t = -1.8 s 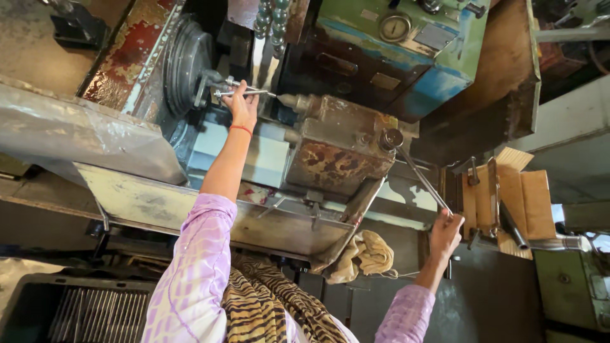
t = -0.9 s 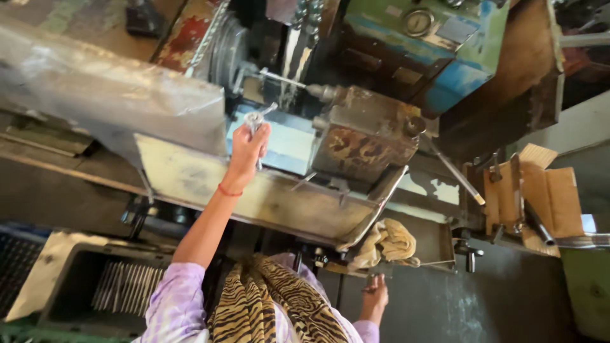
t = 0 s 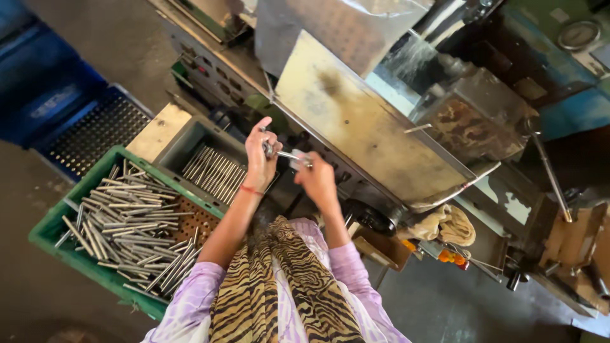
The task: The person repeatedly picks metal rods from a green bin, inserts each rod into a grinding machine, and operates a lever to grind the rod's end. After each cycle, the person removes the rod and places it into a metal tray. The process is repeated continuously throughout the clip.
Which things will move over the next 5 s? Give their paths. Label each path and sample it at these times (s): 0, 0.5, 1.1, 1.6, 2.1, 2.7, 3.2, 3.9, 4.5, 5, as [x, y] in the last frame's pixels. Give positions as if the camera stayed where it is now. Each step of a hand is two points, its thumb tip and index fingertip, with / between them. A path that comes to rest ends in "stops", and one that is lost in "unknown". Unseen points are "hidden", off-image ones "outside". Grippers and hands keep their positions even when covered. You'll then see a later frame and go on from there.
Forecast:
metal snap gauge: [301, 160] [285, 172] [282, 177] [287, 171] [448, 148] [440, 145] stops
ring clamp with screw handle: [268, 148] [239, 160] [247, 161] [262, 160] [225, 138] [257, 153] [246, 172] [293, 123] [331, 175] [304, 181]
steel rod: [286, 155] [266, 160] [275, 160] [293, 167] [245, 153] [255, 154] [244, 173] [246, 172] hidden hidden
steel rod: hidden hidden hidden hidden hidden hidden hidden hidden [205, 237] [220, 210]
left hand: [266, 133]/[269, 122] [238, 142]/[238, 137] [244, 139]/[240, 149] [269, 139]/[257, 151] [240, 129]/[241, 140] [271, 148]/[263, 161] [255, 159]/[245, 174] [250, 168]/[248, 167] [214, 223]/[209, 224] [227, 212]/[222, 210]
right hand: [303, 160]/[304, 157] [282, 170]/[285, 171] [280, 172]/[285, 173] [287, 166]/[291, 166] [441, 140]/[447, 149] [290, 153]/[286, 163] [273, 157]/[266, 163] [309, 138]/[310, 138] [344, 187]/[344, 185] [316, 190]/[319, 186]

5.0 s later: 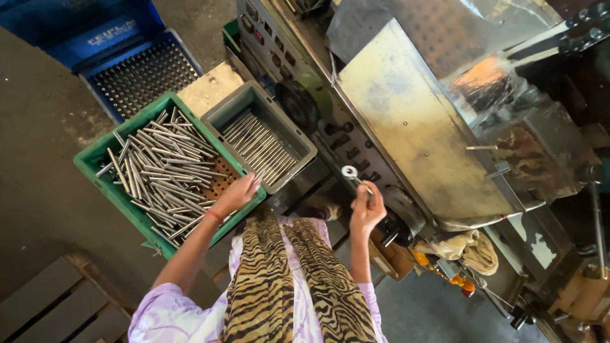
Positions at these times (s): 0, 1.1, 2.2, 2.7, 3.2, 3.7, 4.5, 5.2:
ring clamp with screw handle: [351, 173] [345, 177] [379, 177] [409, 173] [517, 127] [497, 59] [508, 53] [496, 49]
steel rod: hidden hidden hidden hidden hidden [511, 68] [501, 71] [492, 72]
steel rod: [255, 181] [341, 176] [365, 181] [392, 176] [470, 146] [484, 86] [500, 75] [496, 73]
left hand: [262, 185]/[257, 182] [348, 189]/[352, 172] [384, 191]/[386, 181] [412, 184]/[411, 176] [516, 131]/[515, 129] [513, 59]/[506, 50] [521, 57]/[511, 47] [512, 60]/[496, 51]
right hand: [361, 186]/[364, 182] [367, 187]/[354, 193] [384, 208]/[378, 209] [416, 205]/[411, 212] [543, 191]/[539, 196] outside/[599, 262] outside/[601, 264] outside/[602, 265]

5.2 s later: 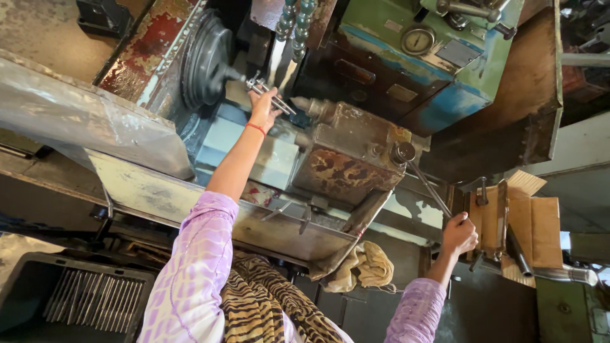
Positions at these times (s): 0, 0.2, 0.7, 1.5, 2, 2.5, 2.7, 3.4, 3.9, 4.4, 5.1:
ring clamp with screw handle: [253, 86] [240, 88] [234, 87] [241, 109] [141, 247] [67, 305] [59, 318] [40, 329] [140, 278] [198, 296] [167, 323]
ring clamp with screw handle: [255, 83] [247, 81] [245, 79] [234, 87] hidden hidden hidden hidden hidden hidden hidden
steel rod: [272, 102] [262, 98] [259, 94] [244, 121] [141, 249] [67, 306] [56, 321] [41, 329] [58, 320] hidden hidden
steel rod: [276, 99] [269, 95] [268, 91] [264, 93] [264, 93] hidden hidden hidden hidden hidden hidden
left hand: [277, 85]/[263, 81] [271, 83]/[252, 77] [263, 80]/[244, 74] [255, 116]/[256, 123] [158, 246]/[142, 245] [78, 287]/[83, 307] [64, 303]/[69, 321] [47, 312]/[62, 323] [59, 319]/[63, 311] outside outside
right hand: [466, 208]/[460, 220] [467, 209]/[459, 221] [459, 214]/[455, 221] [359, 298]/[349, 301] [288, 274]/[284, 278] [108, 284]/[109, 295] [97, 292]/[97, 301] [68, 317]/[73, 310] [159, 287]/[164, 279] [210, 303]/[215, 296] [180, 328]/[183, 319]

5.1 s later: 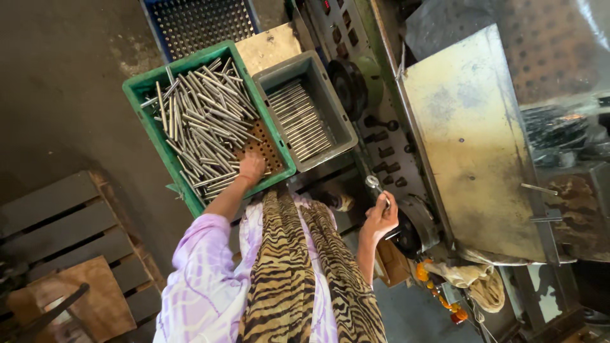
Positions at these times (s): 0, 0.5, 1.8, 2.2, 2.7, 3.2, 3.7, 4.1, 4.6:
ring clamp with screw handle: [374, 184] [371, 175] [384, 174] [379, 177] [390, 183] [406, 189] [415, 201] [419, 197] [480, 155]
steel rod: hidden [292, 138] [375, 176] [378, 181] [380, 187] [396, 191] [404, 203] [408, 199] [445, 172]
left hand: [267, 159]/[263, 157] [296, 153]/[293, 150] [383, 183]/[388, 168] [385, 193]/[390, 180] [396, 199]/[400, 187] [410, 205]/[417, 195] [419, 217]/[423, 205] [424, 209]/[427, 200] [482, 163]/[481, 155]
right hand: [383, 195]/[383, 192] [379, 187]/[381, 184] [397, 198]/[395, 192] [394, 194]/[382, 200] [396, 207]/[406, 202] [403, 225]/[393, 224] [414, 241]/[417, 253] [422, 238]/[421, 248] [604, 268]/[578, 266]

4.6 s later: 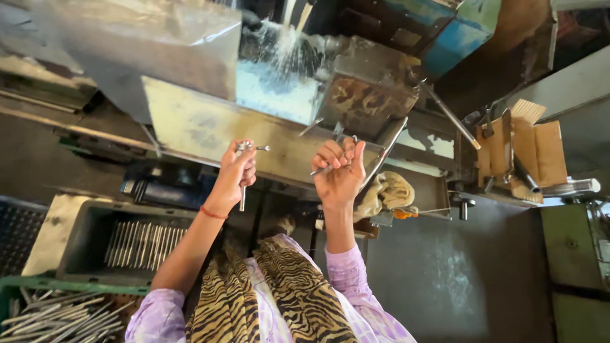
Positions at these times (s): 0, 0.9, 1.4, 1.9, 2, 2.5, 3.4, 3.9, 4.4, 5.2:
long steel tailstock lever: [453, 118] [450, 112] [445, 107] [447, 107] [444, 107] [446, 100] [448, 97] [448, 94] [448, 91] [451, 86]
ring clamp with screw handle: [248, 147] [285, 36] [281, 38] [280, 33] [281, 35] [290, 16] [278, 21] [269, 18] stops
ring clamp with screw handle: hidden hidden hidden [267, 22] [267, 22] [281, 16] [273, 24] [265, 28] stops
steel rod: [243, 181] [293, 64] [293, 60] [291, 55] [293, 52] [305, 35] [296, 37] [288, 31] [288, 33] [289, 28]
left hand: [254, 150]/[250, 145] [295, 23]/[287, 29] [290, 31]/[288, 27] [288, 26]/[280, 21] [287, 24]/[278, 21] [301, 15]/[291, 13] [296, 21]/[283, 18] [294, 18]/[273, 15] [293, 17]/[274, 16] [292, 10]/[271, 11]
right hand: [365, 141]/[352, 158] [473, 117]/[470, 131] [475, 118]/[471, 132] [473, 121]/[470, 136] [472, 123]/[468, 137] [478, 117]/[472, 131] [478, 115]/[474, 130] [478, 116]/[473, 130] [477, 116]/[473, 130] [471, 121]/[470, 130]

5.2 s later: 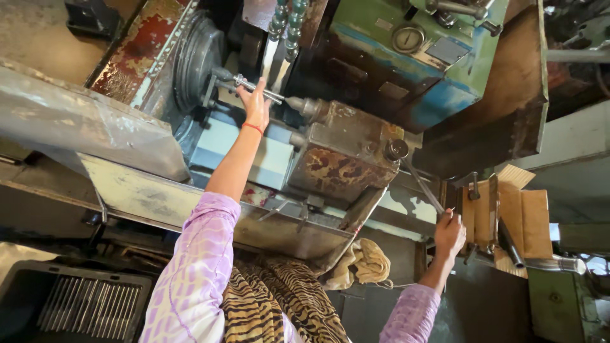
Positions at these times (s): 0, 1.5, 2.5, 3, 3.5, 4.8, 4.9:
long steel tailstock lever: [424, 188] [390, 231] [390, 231] [390, 231] hidden hidden hidden
ring clamp with screw handle: [234, 90] [95, 284] outside [100, 288] [182, 310] [226, 326] [226, 328]
steel rod: [258, 96] [97, 284] outside [57, 335] hidden hidden hidden
steel rod: [262, 90] [226, 126] hidden hidden hidden hidden hidden
left hand: [264, 75]/[243, 71] [112, 268]/[108, 286] [0, 309]/[18, 319] [61, 325]/[67, 319] [88, 315]/[89, 309] [94, 303]/[98, 290] [92, 302]/[97, 291]
right hand: [449, 207]/[449, 214] [148, 275]/[146, 286] [18, 327]/[22, 312] [131, 293]/[137, 283] [205, 319]/[210, 311] [241, 336]/[246, 328] [242, 339]/[247, 331]

